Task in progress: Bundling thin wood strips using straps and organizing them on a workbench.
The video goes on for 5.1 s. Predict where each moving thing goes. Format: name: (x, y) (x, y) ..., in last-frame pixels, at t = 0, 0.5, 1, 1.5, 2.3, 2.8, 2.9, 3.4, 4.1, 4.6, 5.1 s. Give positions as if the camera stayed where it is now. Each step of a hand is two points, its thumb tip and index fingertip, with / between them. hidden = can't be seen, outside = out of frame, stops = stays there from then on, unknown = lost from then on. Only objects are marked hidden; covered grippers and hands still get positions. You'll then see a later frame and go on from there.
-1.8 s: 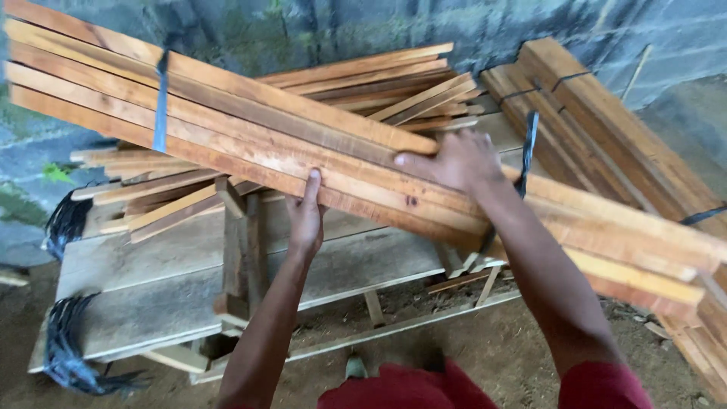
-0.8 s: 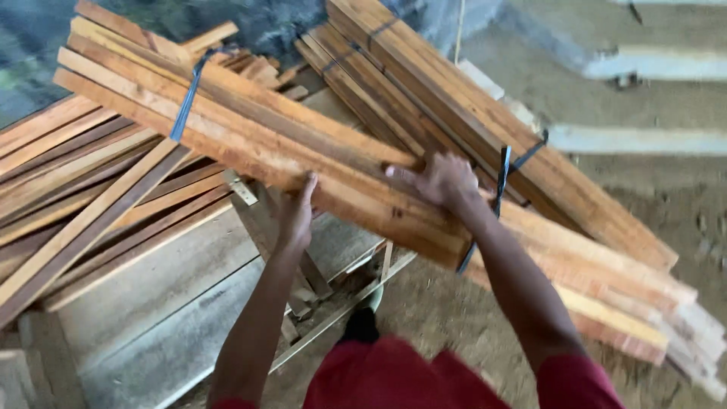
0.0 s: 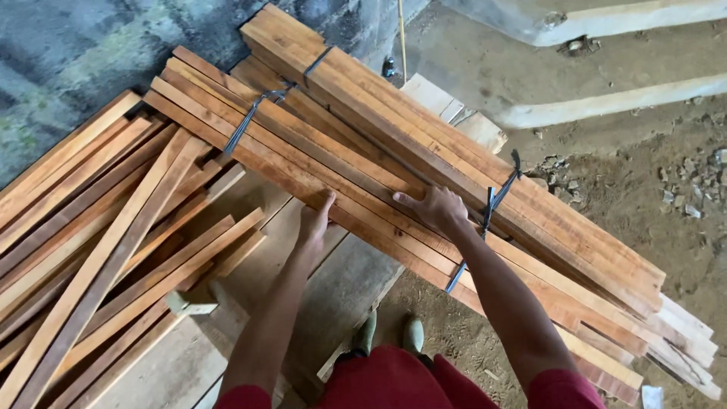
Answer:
strapped bundle of wood strips: (366, 210) (381, 202) (381, 200) (389, 198) (387, 209) (383, 201) (381, 203) (390, 203) (399, 204) (393, 199) (393, 191)
left hand: (332, 190)/(320, 199) (352, 185)/(335, 183) (352, 204)/(345, 208) (352, 204)/(342, 209) (354, 210)/(350, 215) (352, 213)/(347, 214) (352, 210)/(346, 211) (357, 209)/(348, 213) (344, 197)/(315, 194) (344, 193)/(314, 177) (345, 192)/(314, 179)
right hand: (394, 196)/(422, 207) (396, 189)/(408, 174) (389, 231)/(406, 185) (402, 219)/(414, 183) (395, 254)/(402, 203) (406, 260)/(391, 223) (402, 254)/(391, 221) (415, 233)/(428, 197) (412, 261)/(402, 216) (422, 251)/(405, 220) (420, 204)/(424, 182)

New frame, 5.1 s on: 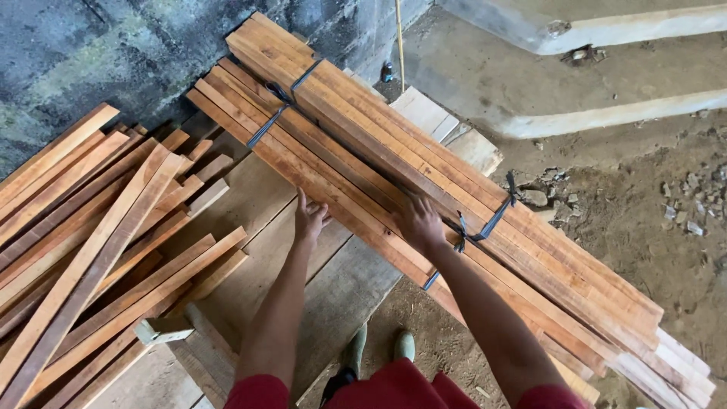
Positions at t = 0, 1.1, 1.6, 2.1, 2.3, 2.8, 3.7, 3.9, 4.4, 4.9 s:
strapped bundle of wood strips: (366, 207) (361, 213) (372, 212) (369, 213) (373, 216) (378, 208) (389, 213) stops
left hand: (326, 205)/(296, 190) (347, 222)/(316, 205) (377, 237)/(349, 229) (372, 231)/(344, 203) (375, 230)/(351, 204) (372, 233)/(361, 212) (204, 375)/(194, 341) outside/(110, 406) outside outside
right hand: (397, 219)/(402, 198) (368, 218)/(375, 194) (394, 267)/(385, 231) (385, 249)/(405, 208) (389, 245)/(410, 206) (391, 238)/(396, 211) (289, 301)/(295, 266) (214, 368)/(210, 330) outside (205, 392)/(218, 343)

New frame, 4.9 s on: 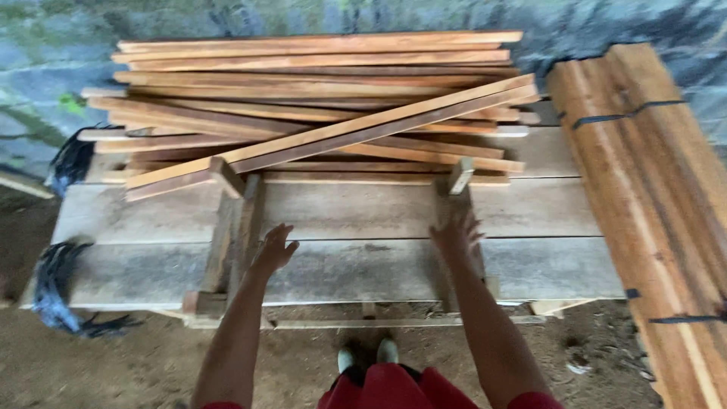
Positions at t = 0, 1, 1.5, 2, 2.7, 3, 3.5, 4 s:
wooden bundling cradle with brown posts: (231, 244) (238, 231) (237, 231) (241, 225) (242, 237) stops
wooden bundling cradle with pale posts: (460, 239) (466, 224) (465, 227) (467, 220) stops
light orange wood strip: (332, 131) (332, 131) (332, 131) (332, 131) (356, 147) (356, 146) (334, 80) (332, 71)
dark brown wood strip: (335, 142) (335, 142) (335, 142) (335, 142) (359, 158) (359, 158) (332, 97) (333, 88)
left hand: (297, 244)/(291, 226) (263, 229)/(236, 210) (263, 234)/(232, 209) (263, 223)/(246, 196) (291, 171)/(288, 137) (286, 154)/(288, 135) (268, 100)/(269, 78) (312, 196)/(311, 172)
right hand: (427, 225)/(454, 206) (445, 224)/(461, 203) (443, 225)/(464, 201) (448, 215)/(468, 194) (409, 144)/(403, 115) (406, 130)/(399, 105) (400, 98)/(405, 71) (395, 186)/(392, 167)

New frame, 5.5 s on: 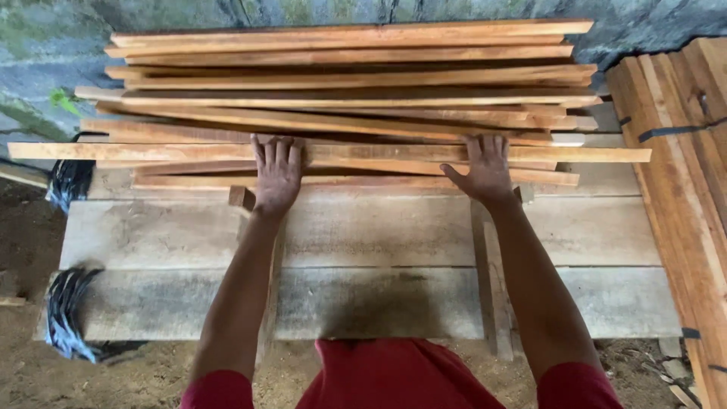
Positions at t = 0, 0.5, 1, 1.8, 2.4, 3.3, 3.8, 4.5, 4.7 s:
wooden bundling cradle with brown posts: (264, 273) (264, 273) (264, 273) (264, 273) (250, 266) (253, 259) stops
tan wood strip: (335, 152) (345, 221) (362, 249) (371, 216) (369, 219) (372, 215) (368, 217) stops
left hand: (307, 157)/(300, 142) (331, 225)/(324, 204) (337, 253)/(327, 236) (334, 230)/(321, 214) (284, 238)/(248, 243) (296, 229)/(263, 216) (330, 215)/(323, 200) (325, 224)/(311, 207) (328, 229)/(316, 205)
right hand: (446, 164)/(461, 138) (423, 224)/(437, 206) (426, 254)/(434, 236) (436, 231)/(439, 213) (421, 227)/(431, 206) (424, 223)/(432, 205) (423, 222)/(429, 204) (427, 226)/(434, 214) (417, 233)/(427, 210)

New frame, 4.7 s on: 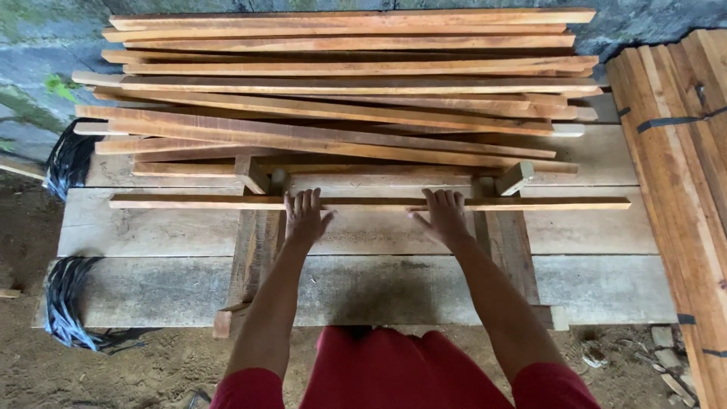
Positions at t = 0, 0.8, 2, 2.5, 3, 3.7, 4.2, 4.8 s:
reddish orange wood strip: (341, 148) (341, 148) (341, 148) (341, 148) (331, 147) (350, 150) (359, 134) (355, 182)
left hand: (328, 215)/(315, 192) (329, 221)/(319, 202) (337, 204)/(325, 199) (334, 203)/(323, 197) (312, 166)/(307, 141) (298, 155)/(298, 139) (282, 139)/(268, 127) (280, 192)/(271, 172)
right hand: (416, 217)/(425, 194) (422, 221)/(430, 201) (409, 207)/(423, 201) (411, 197)/(422, 201) (419, 169)/(420, 145) (427, 158)/(430, 144) (456, 137)/(460, 125) (458, 184)/(472, 160)

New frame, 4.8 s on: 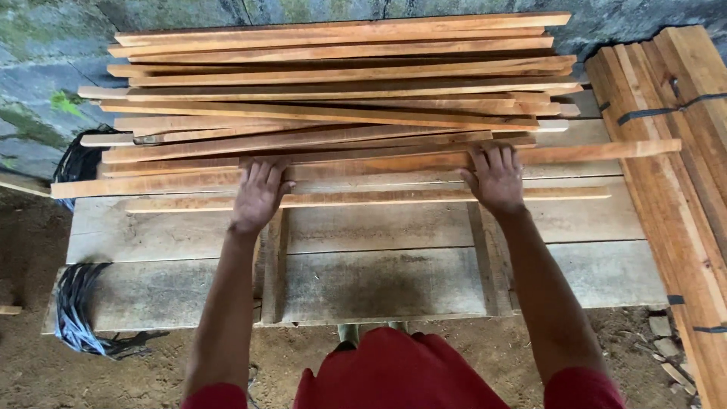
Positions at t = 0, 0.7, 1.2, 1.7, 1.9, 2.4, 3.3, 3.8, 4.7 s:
reddish orange wood strip: (366, 167) (365, 193) (366, 200) (372, 200) (374, 196) (367, 202) (370, 204) (367, 202) (360, 204)
left hand: (295, 183)/(286, 165) (305, 204)/(305, 187) (308, 213)/(307, 197) (360, 209)/(359, 194) (367, 206)/(369, 191) (308, 213)/(304, 200) (300, 212)/(303, 197) (302, 212)/(298, 197) (298, 206)/(293, 187)
right hand: (458, 169)/(469, 147) (447, 196)/(451, 181) (446, 205)/(446, 188) (397, 211)/(397, 189) (391, 205)/(388, 188) (441, 206)/(446, 193) (447, 204)/(450, 192) (440, 204)/(443, 188) (445, 202)/(452, 194)

